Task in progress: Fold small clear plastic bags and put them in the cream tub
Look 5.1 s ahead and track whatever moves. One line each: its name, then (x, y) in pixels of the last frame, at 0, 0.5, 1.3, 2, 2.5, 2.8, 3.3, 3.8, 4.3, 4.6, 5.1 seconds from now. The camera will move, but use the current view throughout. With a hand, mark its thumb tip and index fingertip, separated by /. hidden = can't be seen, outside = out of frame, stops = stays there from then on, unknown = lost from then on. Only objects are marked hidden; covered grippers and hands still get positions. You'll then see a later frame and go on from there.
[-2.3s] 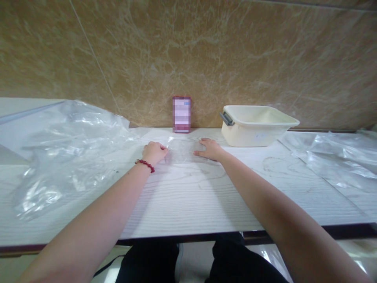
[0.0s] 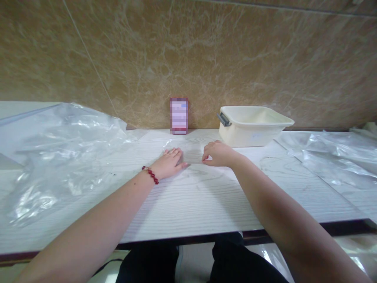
small clear plastic bag: (186, 150) (188, 151) (194, 146) (189, 158) (191, 154) stops
left hand: (187, 164)/(183, 152) (188, 168)/(184, 151) (183, 147)/(190, 147) (180, 151)/(184, 144) (178, 149)/(183, 143) (178, 150)/(183, 145) (178, 149)/(181, 144) (175, 151)/(178, 146) (173, 143)/(178, 145) (176, 148)/(182, 142) (177, 151)/(178, 137)
right hand: (205, 161)/(204, 162) (206, 159)/(204, 159) (215, 133)/(198, 139) (198, 153)/(195, 151) (201, 147)/(198, 144) (202, 145)/(203, 146) (204, 148)/(207, 150) (204, 147)/(208, 150) (204, 147)/(207, 149) (206, 147)/(208, 151) (204, 145)/(204, 146)

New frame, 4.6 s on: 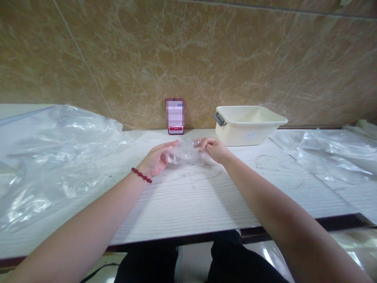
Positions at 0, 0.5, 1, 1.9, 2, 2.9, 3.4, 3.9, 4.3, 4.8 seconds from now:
left hand: (172, 148)/(177, 142) (172, 151)/(173, 138) (167, 142)/(173, 138) (174, 150)/(176, 140) (174, 151)/(176, 140) (173, 151)/(172, 135) (173, 155)/(174, 137) (174, 157)/(179, 141) (175, 159)/(181, 143) (174, 165)/(180, 148)
right hand: (201, 146)/(203, 150) (200, 145)/(200, 146) (201, 148)/(195, 148) (201, 149)/(196, 150) (199, 147)/(196, 144) (190, 154)/(191, 145) (193, 150)/(195, 141) (194, 152)/(194, 150) (195, 154)/(199, 156) (196, 158)/(200, 160)

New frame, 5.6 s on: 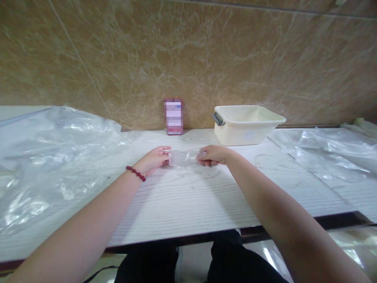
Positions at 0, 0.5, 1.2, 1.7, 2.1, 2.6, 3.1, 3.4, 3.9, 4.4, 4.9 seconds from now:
left hand: (172, 158)/(173, 148) (169, 150)/(171, 147) (172, 155)/(172, 149) (177, 156)/(178, 148) (182, 165)/(183, 155) (181, 166)/(183, 155) (179, 167)/(182, 155) (179, 164)/(181, 153) (177, 165)/(175, 153) (187, 160)/(188, 149) (199, 157)/(196, 149)
right hand: (195, 160)/(200, 161) (195, 159)/(199, 158) (196, 160)/(199, 159) (195, 162)/(198, 160) (198, 163)/(202, 161) (195, 144)/(194, 143) (173, 160)/(173, 151) (178, 161)/(181, 152) (185, 163)/(190, 151) (188, 163)/(190, 151) (193, 167)/(191, 152)

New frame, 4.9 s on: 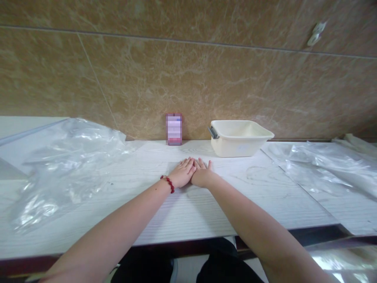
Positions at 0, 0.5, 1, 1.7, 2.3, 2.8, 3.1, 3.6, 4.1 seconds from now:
left hand: (195, 167)/(193, 160) (181, 171)/(179, 161) (174, 174)/(171, 161) (175, 175)/(170, 162) (172, 176)/(169, 163) (170, 162)/(169, 161) (171, 163)/(170, 163) (171, 163)/(169, 164) (174, 161)/(174, 159)
right hand: (189, 176)/(188, 163) (186, 173)/(190, 161) (190, 174)/(196, 161) (181, 174)/(184, 162) (193, 170)/(199, 159) (199, 160)/(198, 158) (199, 160)/(198, 158) (198, 160)/(196, 158) (188, 161)/(186, 158)

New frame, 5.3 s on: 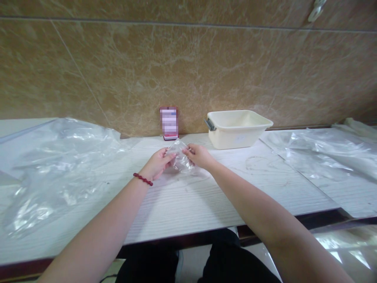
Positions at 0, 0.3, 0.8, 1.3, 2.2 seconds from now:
small clear plastic bag: (180, 156) (177, 155) (173, 153) (179, 158) (179, 141)
left hand: (177, 155)/(177, 150) (172, 150)/(173, 150) (170, 149)/(171, 147) (177, 155)/(178, 154) (170, 151)/(174, 149)
right hand: (182, 152)/(184, 155) (180, 166)/(179, 160) (180, 170)/(178, 161) (183, 156)/(185, 158) (187, 149)/(189, 151)

